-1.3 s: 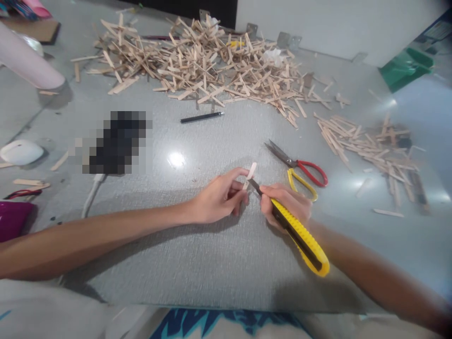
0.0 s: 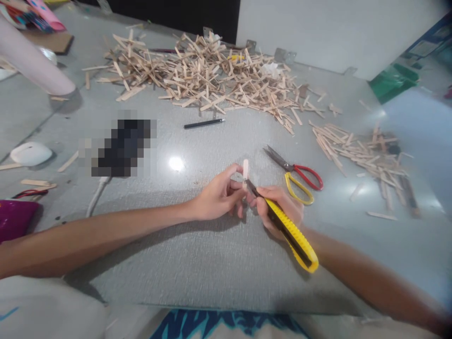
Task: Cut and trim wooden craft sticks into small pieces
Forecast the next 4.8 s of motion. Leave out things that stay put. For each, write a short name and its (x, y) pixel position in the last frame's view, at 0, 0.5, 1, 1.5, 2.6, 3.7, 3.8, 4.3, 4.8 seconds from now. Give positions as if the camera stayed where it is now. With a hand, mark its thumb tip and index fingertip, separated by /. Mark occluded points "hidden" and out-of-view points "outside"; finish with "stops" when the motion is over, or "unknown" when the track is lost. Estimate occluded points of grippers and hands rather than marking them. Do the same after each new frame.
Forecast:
yellow utility knife: (286, 226) (294, 215) (288, 221) (286, 224) (294, 215) (298, 203) (300, 202) (306, 204) (295, 211)
right hand: (258, 199)/(254, 196) (265, 192)/(262, 191) (261, 197)/(259, 191) (256, 198)/(256, 194) (262, 194)/(262, 193) (264, 186)/(263, 186) (266, 184)/(263, 185) (273, 183)/(269, 185) (261, 189)/(260, 187)

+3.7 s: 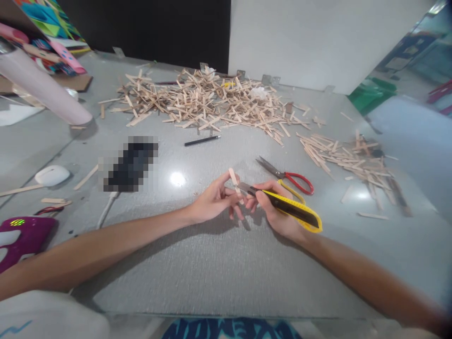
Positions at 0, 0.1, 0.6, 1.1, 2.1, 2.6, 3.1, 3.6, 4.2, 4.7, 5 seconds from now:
yellow utility knife: (286, 205) (288, 204) (292, 205) (285, 213) (292, 197) (289, 210) (291, 195) (294, 198) (296, 199) (289, 205) (288, 209)
wooden craft stick: (236, 186) (236, 185) (237, 185) (237, 186) (239, 191) (239, 189) (241, 188) (237, 184) (240, 184) (247, 195) (244, 192)
left hand: (248, 194)/(240, 187) (249, 195)/(241, 188) (247, 194)/(241, 188) (247, 194)/(240, 189) (247, 198)/(240, 194) (247, 198)/(241, 192) (247, 196)/(246, 192) (241, 185)/(245, 188) (241, 190)/(246, 191) (243, 194)/(244, 196) (242, 193)/(241, 191)
right hand: (255, 192)/(255, 193) (257, 190)/(255, 192) (262, 188)/(260, 191) (254, 195)/(253, 194) (261, 186)/(258, 195) (256, 193)/(256, 195) (261, 183)/(260, 193) (265, 183)/(262, 187) (269, 179)/(264, 177) (262, 183)/(260, 177) (261, 185)/(259, 177)

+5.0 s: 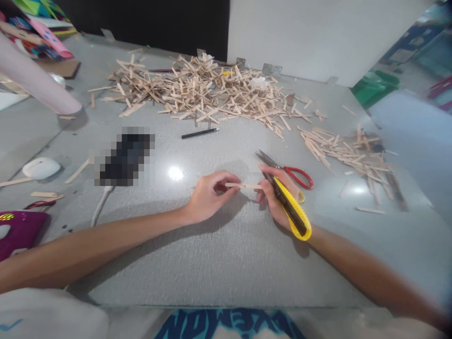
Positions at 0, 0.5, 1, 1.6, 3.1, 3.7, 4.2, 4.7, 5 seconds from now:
yellow utility knife: (287, 203) (294, 205) (284, 204) (285, 201) (290, 208) (285, 212) (281, 214) (280, 219) (277, 224)
left hand: (241, 188)/(240, 186) (243, 186)/(238, 190) (244, 188)/(244, 189) (245, 188)/(244, 189) (243, 188)/(243, 190) (241, 192)/(247, 191) (240, 194)/(243, 193) (234, 192)/(236, 195) (234, 192)/(235, 195)
right hand: (261, 179)/(259, 171) (265, 183)/(259, 177) (257, 190)/(254, 186) (257, 185)/(253, 185) (257, 188)/(252, 187) (263, 180)/(260, 171) (260, 183)/(252, 178) (255, 189)/(247, 183) (253, 194)/(244, 190)

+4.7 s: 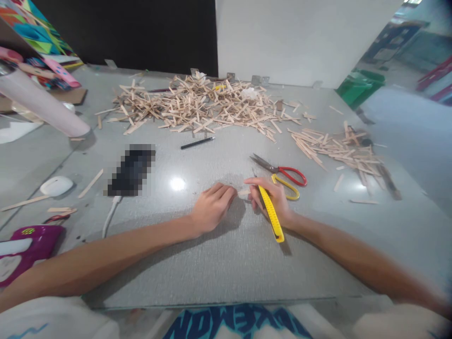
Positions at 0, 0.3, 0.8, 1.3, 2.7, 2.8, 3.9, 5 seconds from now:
yellow utility knife: (269, 211) (266, 214) (264, 211) (268, 204) (230, 191) stops
red and yellow handled scissors: (274, 169) (274, 169) (274, 169) (274, 169) (271, 167) (275, 170) (278, 202) (281, 213)
wooden craft stick: (242, 192) (240, 193) (240, 193) (240, 188) (219, 178) (221, 176) (221, 148) (231, 168)
left hand: (232, 194)/(234, 198) (232, 194)/(233, 198) (230, 192)/(230, 196) (230, 188)/(230, 190) (226, 175)/(214, 180) (226, 173)/(214, 175) (237, 173)/(232, 116) (233, 188)/(256, 143)
right hand: (250, 189)/(243, 185) (248, 194)/(240, 191) (250, 190)/(244, 188) (252, 184)/(249, 180) (268, 175)/(263, 170) (279, 168)/(271, 165) (286, 222)/(272, 232) (291, 222)/(299, 251)

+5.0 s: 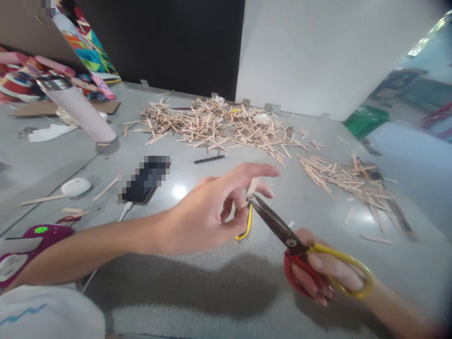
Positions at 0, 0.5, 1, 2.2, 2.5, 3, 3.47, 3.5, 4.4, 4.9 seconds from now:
red and yellow handled scissors: (293, 244) (291, 238) (285, 234) (282, 216) (282, 199) (281, 200) (281, 204) (280, 205) (281, 223) (283, 231)
wooden craft stick: (249, 193) (250, 191) (250, 188) (238, 173) (242, 174) (242, 177) (239, 173) (239, 173) (245, 171) (251, 173)
left hand: (249, 212)/(276, 174) (248, 214)/(276, 174) (248, 212)/(274, 175) (238, 189)/(256, 154) (253, 187)/(253, 145) (252, 182)/(249, 157) (248, 179)/(247, 155) (248, 178)/(247, 154) (248, 184)/(252, 157) (253, 184)/(269, 183)
right hand: (307, 257)/(311, 290) (301, 246)/(310, 281) (301, 244)/(299, 274) (284, 220)/(298, 254) (281, 197)/(274, 224) (282, 195)/(283, 225) (287, 205)/(273, 235) (286, 207)/(273, 236) (277, 235)/(278, 257) (291, 251)/(283, 267)

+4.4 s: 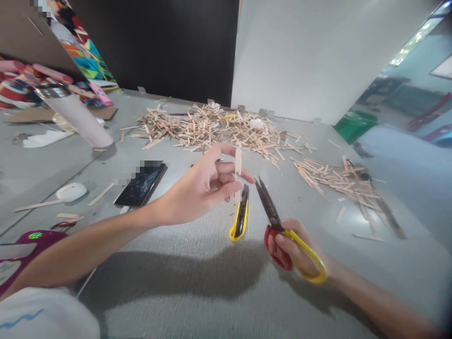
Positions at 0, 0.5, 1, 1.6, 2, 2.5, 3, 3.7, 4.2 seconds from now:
red and yellow handled scissors: (275, 223) (277, 230) (274, 232) (281, 228) (281, 227) (282, 225) (282, 225) (280, 216) (282, 192)
wooden craft stick: (238, 173) (244, 174) (239, 179) (246, 182) (247, 183) (248, 184) (250, 186) (244, 171) (222, 172)
left hand: (241, 185)/(245, 160) (246, 185)/(261, 184) (252, 191)/(246, 199) (243, 192)/(247, 190) (241, 188)/(252, 189) (238, 190)/(249, 188) (241, 188)/(252, 189) (237, 176)/(243, 180) (227, 179)/(224, 178)
right hand: (271, 234)/(273, 256) (283, 248)/(277, 265) (286, 245)/(283, 277) (295, 230)/(294, 272) (290, 227)/(298, 272) (289, 225)/(304, 270) (289, 222)/(304, 268) (281, 223)/(296, 251) (288, 201)/(279, 194)

